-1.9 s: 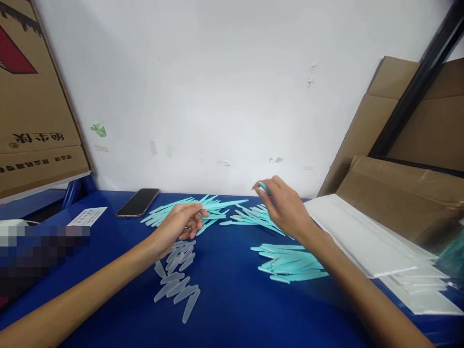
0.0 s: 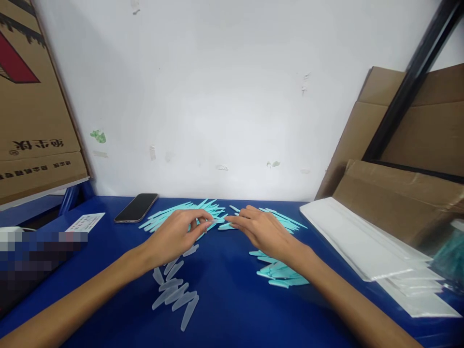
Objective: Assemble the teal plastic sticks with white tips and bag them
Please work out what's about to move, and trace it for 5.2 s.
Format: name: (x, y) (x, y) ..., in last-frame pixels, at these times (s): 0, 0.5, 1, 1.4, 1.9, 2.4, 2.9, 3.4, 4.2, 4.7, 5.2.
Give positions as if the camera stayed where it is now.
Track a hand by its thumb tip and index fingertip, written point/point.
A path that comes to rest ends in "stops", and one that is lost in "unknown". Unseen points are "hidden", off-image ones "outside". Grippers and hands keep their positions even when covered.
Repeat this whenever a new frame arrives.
teal plastic stick: (231, 219) (228, 227) (228, 218) (228, 219) (226, 229) (225, 233) (228, 230) (243, 226) hidden hidden hidden
teal plastic stick: hidden hidden hidden hidden hidden hidden hidden hidden (281, 252) (262, 218) (233, 224)
translucent white cap: (212, 221) (217, 230) (212, 221) (214, 222) (216, 230) (216, 232) (218, 231) (227, 228) hidden hidden hidden
translucent white cap: hidden hidden hidden hidden hidden hidden hidden (192, 248) (205, 237) (218, 233) (213, 225)
left hand: (214, 221)/(214, 225) (220, 230)/(220, 234) (217, 221)/(217, 226) (217, 221)/(217, 227) (220, 231)/(221, 236) (220, 234)/(219, 244) (213, 231)/(213, 236) (197, 249)/(193, 250) (206, 240)/(203, 244) (220, 233)/(219, 238) (214, 224)/(204, 243)
right hand: (235, 226)/(226, 220) (231, 231)/(221, 220) (233, 227)/(223, 213) (233, 225)/(224, 213) (229, 233)/(219, 221) (227, 237)/(215, 226) (232, 234)/(223, 226) (242, 231)/(239, 228) (272, 258)/(274, 252) (256, 223)/(258, 224) (237, 229)/(233, 225)

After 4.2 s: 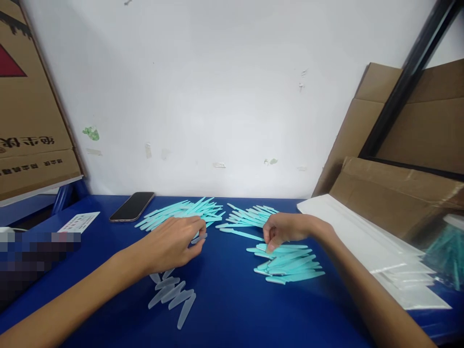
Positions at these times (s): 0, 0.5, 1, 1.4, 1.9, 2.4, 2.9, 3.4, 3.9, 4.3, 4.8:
teal plastic stick: (278, 249) (259, 216) (230, 222) (228, 225) (224, 229) (223, 232) (226, 228) (228, 226) (234, 216) (245, 212) (246, 204)
translucent white cap: (202, 236) (214, 231) (209, 224) (211, 225) (215, 230) (213, 235) (215, 232) (215, 231) (211, 222) (182, 237) hidden
left hand: (203, 239)/(200, 242) (216, 232)/(216, 236) (211, 222)/(201, 241) (212, 223)/(200, 243) (220, 236)/(216, 247) (221, 236)/(220, 250) (219, 232)/(226, 230) (219, 232)/(226, 234) (212, 220)/(217, 229) (189, 236)/(181, 242) (194, 247)/(192, 249)
right hand: (269, 255)/(271, 249) (253, 220)/(255, 221) (234, 227)/(230, 223) (231, 228)/(229, 225) (229, 233)/(225, 228) (227, 238)/(221, 229) (234, 226)/(228, 217) (227, 229)/(223, 224) (232, 221)/(228, 216) (243, 214)/(244, 211) (245, 207)/(245, 205)

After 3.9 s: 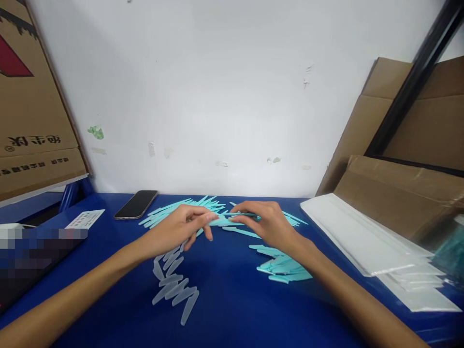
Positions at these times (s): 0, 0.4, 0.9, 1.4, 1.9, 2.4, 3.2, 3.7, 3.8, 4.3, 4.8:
teal plastic stick: (236, 215) (248, 211) (248, 203) (228, 222) (229, 221) (229, 223) (226, 229) (261, 202) (261, 204) hidden hidden
translucent white cap: (214, 220) (185, 235) hidden hidden hidden hidden hidden hidden hidden hidden hidden
translucent white cap: hidden hidden (193, 245) (212, 223) (214, 221) (215, 222) (217, 230) (251, 201) (251, 203) hidden hidden
translucent white cap: hidden hidden hidden hidden hidden hidden hidden (175, 244) (176, 243) (180, 243) (195, 224)
left hand: (215, 219)/(219, 227) (192, 234)/(184, 240) (197, 245)/(194, 247) (210, 226)/(215, 224) (211, 223)/(218, 219) (214, 222)/(221, 220) (219, 231)/(226, 225) (186, 230)/(181, 236) (182, 238)/(176, 242) (179, 243)/(179, 247) (195, 227)/(194, 230)
right hand: (235, 220)/(231, 215) (246, 213)/(246, 210) (248, 205)/(247, 204) (233, 226)/(229, 221) (234, 225)/(230, 223) (232, 227)/(228, 231) (229, 234)/(227, 236) (260, 204)/(261, 205) (259, 206)/(261, 208) (269, 234)/(269, 233) (265, 259)/(268, 256)

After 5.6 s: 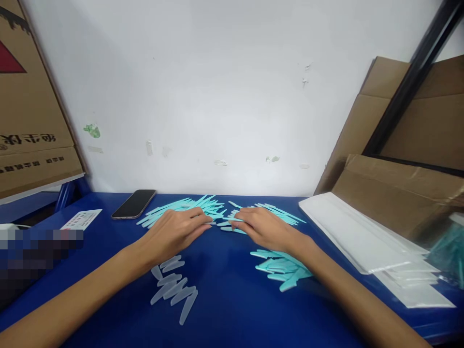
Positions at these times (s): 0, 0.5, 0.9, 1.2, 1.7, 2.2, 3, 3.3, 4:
teal plastic stick: (232, 220) (229, 227) (230, 227) (231, 227) (225, 224) (221, 228) (255, 208) (257, 210) hidden
translucent white cap: (211, 223) (216, 227) (218, 227) (218, 227) (216, 223) (214, 228) (245, 204) hidden hidden
translucent white cap: hidden hidden hidden hidden hidden hidden (157, 256) (158, 256) (178, 221)
left hand: (208, 227)/(212, 224) (211, 231)/(217, 226) (208, 226)/(220, 224) (209, 229)/(220, 226) (211, 227)/(218, 221) (214, 229)/(219, 229) (178, 238)/(172, 239) (164, 253)/(166, 246) (182, 233)/(177, 236)
right hand: (234, 225)/(243, 232) (230, 231)/(238, 236) (230, 233)/(240, 240) (230, 233)/(239, 240) (230, 227)/(226, 226) (226, 232)/(222, 232) (253, 209)/(255, 208) (252, 210)/(254, 210) (280, 260)/(282, 253)

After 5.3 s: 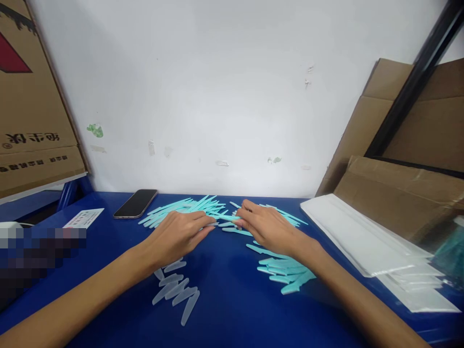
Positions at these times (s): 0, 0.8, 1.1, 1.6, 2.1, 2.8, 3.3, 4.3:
teal plastic stick: (231, 217) (226, 229) (228, 224) (259, 207) hidden hidden hidden hidden
teal plastic stick: hidden hidden hidden hidden hidden (272, 245) (234, 221) (226, 230)
translucent white cap: (214, 224) (219, 230) (219, 225) (248, 206) hidden hidden hidden hidden
translucent white cap: hidden hidden hidden (172, 255) (182, 236) (211, 220) (215, 219) (217, 230)
left hand: (212, 228)/(215, 223) (213, 235)/(224, 230) (212, 229)/(220, 223) (175, 252)/(179, 247) (180, 243)/(178, 249) (203, 223)/(214, 222) (210, 224)/(218, 219) (223, 230)/(223, 224)
right hand: (237, 222)/(243, 228) (227, 236)/(234, 241) (233, 226)/(238, 231) (260, 207)/(260, 206) (262, 208)/(264, 210) (262, 236)/(262, 239) (241, 222)/(232, 219) (229, 235)/(221, 227)

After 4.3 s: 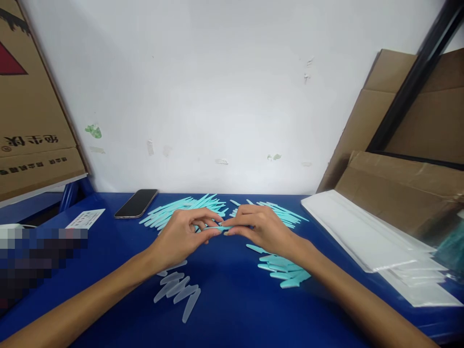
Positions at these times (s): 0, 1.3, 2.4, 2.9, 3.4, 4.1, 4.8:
teal plastic stick: hidden (269, 254) (227, 229) (226, 229) (265, 203) (268, 208) hidden
translucent white cap: hidden (201, 230) (217, 229) (218, 229) (253, 200) hidden hidden
translucent white cap: hidden (177, 265) (177, 265) (177, 265) (178, 265) (193, 240) (209, 228)
left hand: (223, 228)/(223, 222) (204, 230)/(201, 234) (218, 231)/(222, 230) (221, 229)/(224, 225) (183, 262)/(190, 254) (196, 243)/(190, 248) (208, 230)/(208, 232)
right hand: (229, 233)/(221, 225) (263, 259)/(264, 254) (232, 232)/(227, 230) (231, 232)/(228, 229) (261, 203)/(263, 204) (260, 216)/(262, 215) (267, 260)/(270, 252)

